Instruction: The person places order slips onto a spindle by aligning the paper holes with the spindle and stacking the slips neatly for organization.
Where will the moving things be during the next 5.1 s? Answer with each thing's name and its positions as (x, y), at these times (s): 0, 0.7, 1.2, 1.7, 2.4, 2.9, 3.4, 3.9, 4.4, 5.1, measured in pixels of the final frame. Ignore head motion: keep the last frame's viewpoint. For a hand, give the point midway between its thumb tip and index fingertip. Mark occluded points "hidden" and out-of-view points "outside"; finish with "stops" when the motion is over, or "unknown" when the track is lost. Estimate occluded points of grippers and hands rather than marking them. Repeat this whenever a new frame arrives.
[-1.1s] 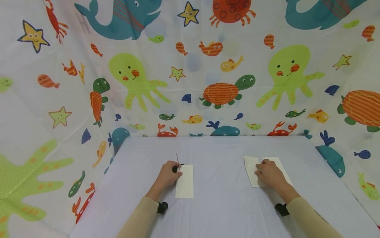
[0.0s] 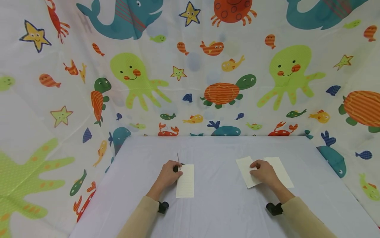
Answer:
white lined order slip: (249, 173) (236, 172) (227, 171) (221, 170) (211, 168) (202, 166) (194, 164) (187, 161) (184, 162) (184, 164)
left hand: (178, 171) (178, 171) (178, 171) (178, 171) (178, 171) (178, 171) (175, 167) (170, 155) (170, 146) (173, 149)
right hand: (249, 171) (236, 172) (227, 172) (220, 170) (210, 169) (201, 165) (194, 164) (186, 161) (183, 162) (183, 163)

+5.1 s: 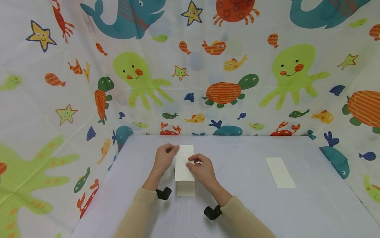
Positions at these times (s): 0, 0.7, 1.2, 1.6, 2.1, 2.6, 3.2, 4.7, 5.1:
white lined order slip: (185, 163) (185, 163) (184, 163) (184, 162) (184, 167) (186, 172) (186, 177) (186, 180) (187, 180)
left hand: (175, 148) (175, 148) (175, 149) (175, 150) (176, 156) (176, 159) (177, 163) (179, 169) (180, 170)
right hand: (184, 162) (184, 163) (183, 163) (183, 163) (184, 168) (185, 174) (187, 180) (189, 184) (189, 184)

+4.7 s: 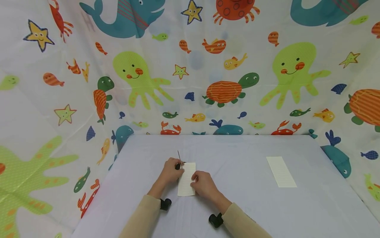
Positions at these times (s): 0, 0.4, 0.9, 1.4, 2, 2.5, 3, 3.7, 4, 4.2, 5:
right hand: (190, 184) (190, 184) (197, 183) (206, 182) (224, 181) (243, 177) (261, 173) (277, 171) stops

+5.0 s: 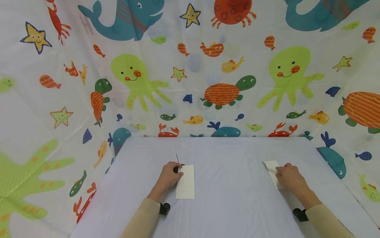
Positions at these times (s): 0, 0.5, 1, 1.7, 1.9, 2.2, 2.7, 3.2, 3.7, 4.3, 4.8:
white lined order slip: (276, 175) (276, 175) (272, 173) (258, 168) (255, 169) (249, 170) (238, 170) (231, 168) (223, 164) (214, 162) (207, 159)
right hand: (276, 173) (276, 173) (272, 170) (259, 167) (255, 167) (248, 168) (238, 168) (231, 166) (223, 162) (214, 160) (206, 157)

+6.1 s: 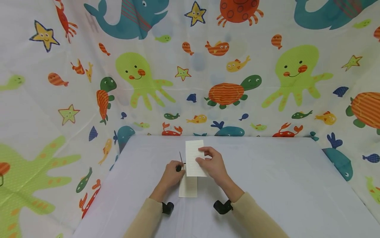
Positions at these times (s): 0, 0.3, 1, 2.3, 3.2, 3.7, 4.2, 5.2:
white lined order slip: (196, 158) (193, 157) (187, 159) (186, 162) (186, 162) (186, 167) (187, 172) (188, 179)
left hand: (179, 168) (176, 162) (173, 146) (175, 148) (176, 149) (176, 153) (177, 158) (179, 164)
right hand: (194, 154) (191, 153) (185, 155) (184, 158) (185, 160) (185, 164) (186, 170) (188, 178)

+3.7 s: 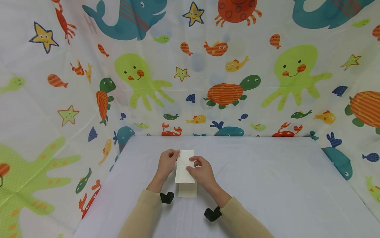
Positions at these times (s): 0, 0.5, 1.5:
white lined order slip: (185, 167) (186, 172) (187, 179)
left hand: (176, 154) (177, 158) (178, 164)
right hand: (185, 164) (185, 170) (188, 178)

